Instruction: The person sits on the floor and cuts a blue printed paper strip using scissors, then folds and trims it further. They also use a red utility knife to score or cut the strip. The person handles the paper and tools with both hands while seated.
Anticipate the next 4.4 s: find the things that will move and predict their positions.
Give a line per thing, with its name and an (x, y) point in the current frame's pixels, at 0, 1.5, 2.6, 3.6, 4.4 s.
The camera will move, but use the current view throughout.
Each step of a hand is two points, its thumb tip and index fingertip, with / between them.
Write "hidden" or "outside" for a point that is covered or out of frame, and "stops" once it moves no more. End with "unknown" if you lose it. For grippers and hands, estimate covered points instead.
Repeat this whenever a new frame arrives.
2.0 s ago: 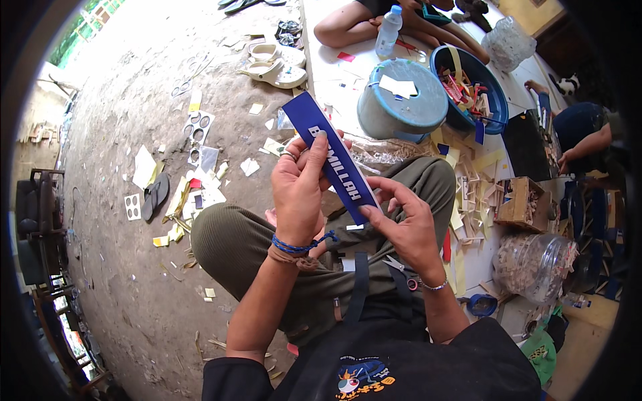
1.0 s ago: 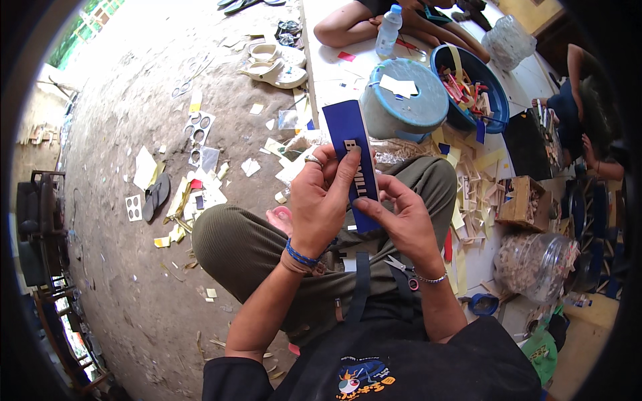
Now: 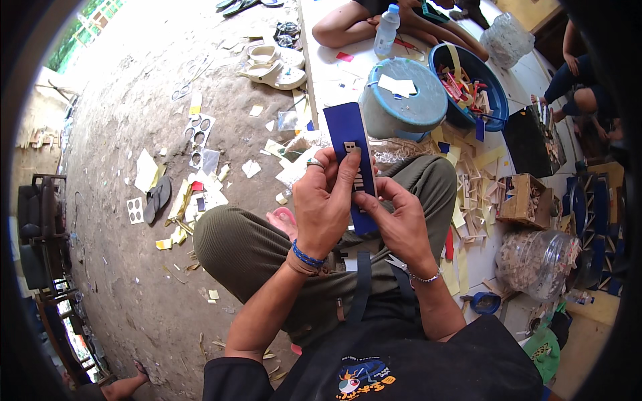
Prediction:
blue printed paper strip with wooden backing piece: (354, 169) (354, 163) (342, 156) (368, 155) (353, 158)
left hand: (353, 155)/(357, 153) (360, 159)/(354, 149) (347, 152)/(341, 150) (372, 171)/(366, 156) (352, 157)/(353, 149)
right hand: (358, 196)/(357, 193) (365, 195)/(362, 179) (364, 200)/(371, 171) (371, 187)/(368, 179) (367, 187)/(361, 178)

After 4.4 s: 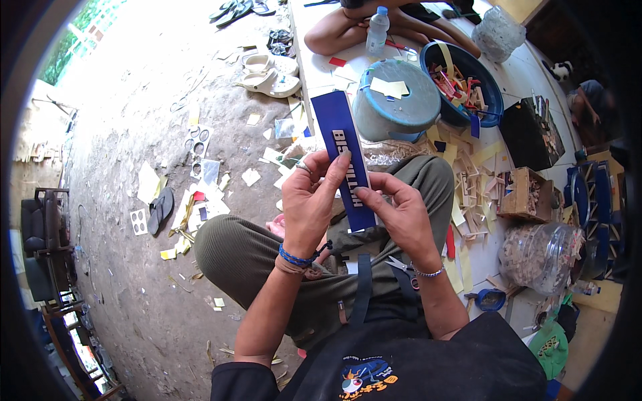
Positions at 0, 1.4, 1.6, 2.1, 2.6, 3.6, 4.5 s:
blue printed paper strip with wooden backing piece: (345, 162) (344, 165) (358, 160) (349, 160) (347, 159) (370, 63) (387, 84)
left hand: (343, 161)/(345, 153) (347, 161)/(344, 152) (364, 176)/(359, 162) (355, 170)/(355, 162) (353, 168)/(350, 158) (388, 87)/(378, 56) (403, 97)/(396, 76)
right hand: (361, 190)/(355, 182) (350, 208)/(353, 182) (356, 202)/(367, 171) (356, 207)/(366, 171) (356, 203)/(363, 179) (388, 134)/(369, 118) (386, 144)/(381, 132)

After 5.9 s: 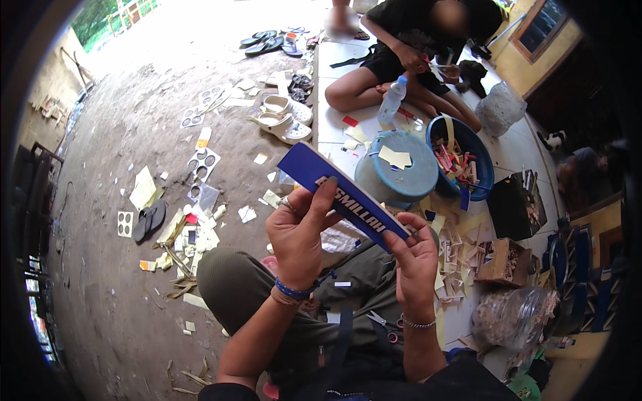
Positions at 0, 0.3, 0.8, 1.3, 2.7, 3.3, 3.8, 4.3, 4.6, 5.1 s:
blue printed paper strip with wooden backing piece: (345, 197) (341, 195) (339, 200) (335, 193) (337, 191) (336, 190) (332, 192) (341, 195) stops
left hand: (325, 188)/(330, 181) (322, 187)/(323, 183) (317, 185)/(317, 178) (303, 179)/(312, 181) (307, 174)/(315, 176) (319, 178)/(325, 179) (317, 179)/(322, 178) (342, 190)/(339, 177) (346, 194)/(344, 181) (348, 194)/(348, 182)
right hand: (390, 234)/(400, 214) (388, 234)/(404, 210) (387, 245)/(408, 216) (388, 230)/(406, 206) (386, 229)/(400, 206) (381, 234)/(388, 211) (402, 217)/(397, 205) (365, 238)/(365, 222) (364, 243)/(364, 226) (364, 246)/(364, 229)

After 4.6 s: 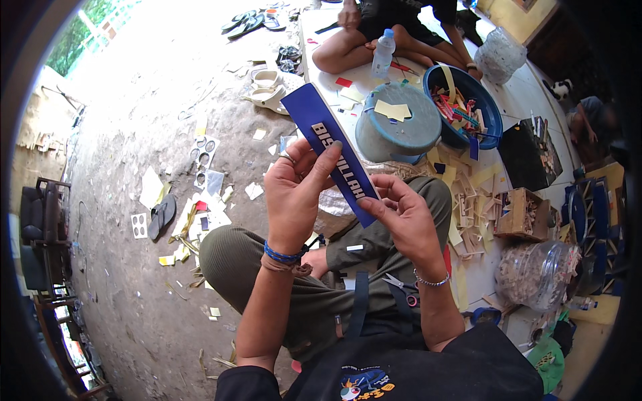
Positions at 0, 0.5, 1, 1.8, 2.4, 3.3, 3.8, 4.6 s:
blue printed paper strip with wooden backing piece: (333, 155) (334, 155) (342, 156) (364, 180) (361, 192) (378, 211) (328, 217) (348, 188)
left hand: (333, 150)/(331, 138) (334, 149)/(334, 138) (341, 156)/(334, 140) (362, 170)/(356, 165) (346, 175)/(340, 174) (368, 229)/(364, 228) (335, 249)/(322, 223) (357, 234)/(339, 198)
right hand: (363, 201)/(363, 183) (363, 204)/(363, 186) (376, 209)/(375, 173) (365, 213)/(374, 184) (370, 220)/(374, 192) (385, 205)/(387, 193) (453, 240)/(456, 233) (419, 305)/(427, 292)

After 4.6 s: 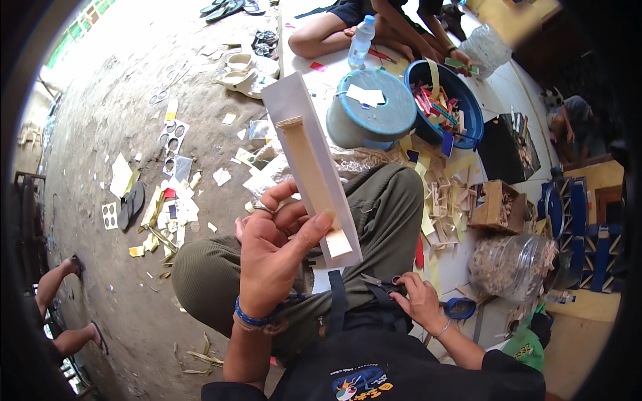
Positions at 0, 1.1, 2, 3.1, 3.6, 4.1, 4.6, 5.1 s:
blue printed paper strip with wooden backing piece: (313, 170) (340, 199) (357, 215) (368, 225) (349, 216) (351, 236) (351, 262) (350, 265)
scissors with black and pink handles: (385, 286) (383, 292) (385, 287) (396, 293) (425, 262) (409, 256) (403, 267) (399, 266)
left hand: (322, 220)/(303, 181) (321, 258)/(320, 223) (330, 261)/(330, 233) (341, 270)/(342, 238) (342, 259)/(334, 224) (348, 249)/(345, 226) (356, 248)/(351, 237) (359, 248)/(360, 235)
right hand: (391, 295)/(399, 282) (396, 324)/(406, 297) (407, 311)/(414, 290) (418, 314)/(427, 298) (431, 293)/(436, 272) (427, 279)/(434, 262) (428, 290)/(435, 273) (426, 289)/(432, 278)

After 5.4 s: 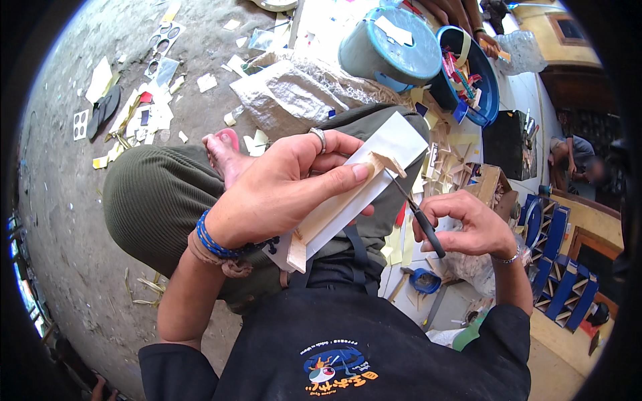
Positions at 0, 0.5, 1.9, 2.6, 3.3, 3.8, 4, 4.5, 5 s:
blue printed paper strip with wooden backing piece: (346, 192) (346, 193) (348, 192) (265, 66) (276, 67) (256, 72) (244, 76) (231, 77) (228, 77)
scissors with black and pink handles: (414, 207) (414, 208) (420, 200) (360, 164) (328, 147) (328, 148) (323, 149) (318, 154) (344, 168)
left hand: (370, 168)/(370, 161) (371, 172)/(371, 164) (368, 175)/(369, 154) (252, 65)/(237, 49) (259, 60)/(254, 38) (248, 66)/(246, 43) (237, 70)/(234, 47) (228, 73)/(223, 52) (196, 82)/(195, 69)
right hand: (424, 247)/(430, 237) (424, 251)/(432, 241) (442, 237)/(445, 241) (347, 175)/(341, 164) (317, 188)/(305, 195) (316, 184)/(316, 203) (314, 188)/(318, 207) (319, 189)/(322, 219) (319, 190)/(320, 185)

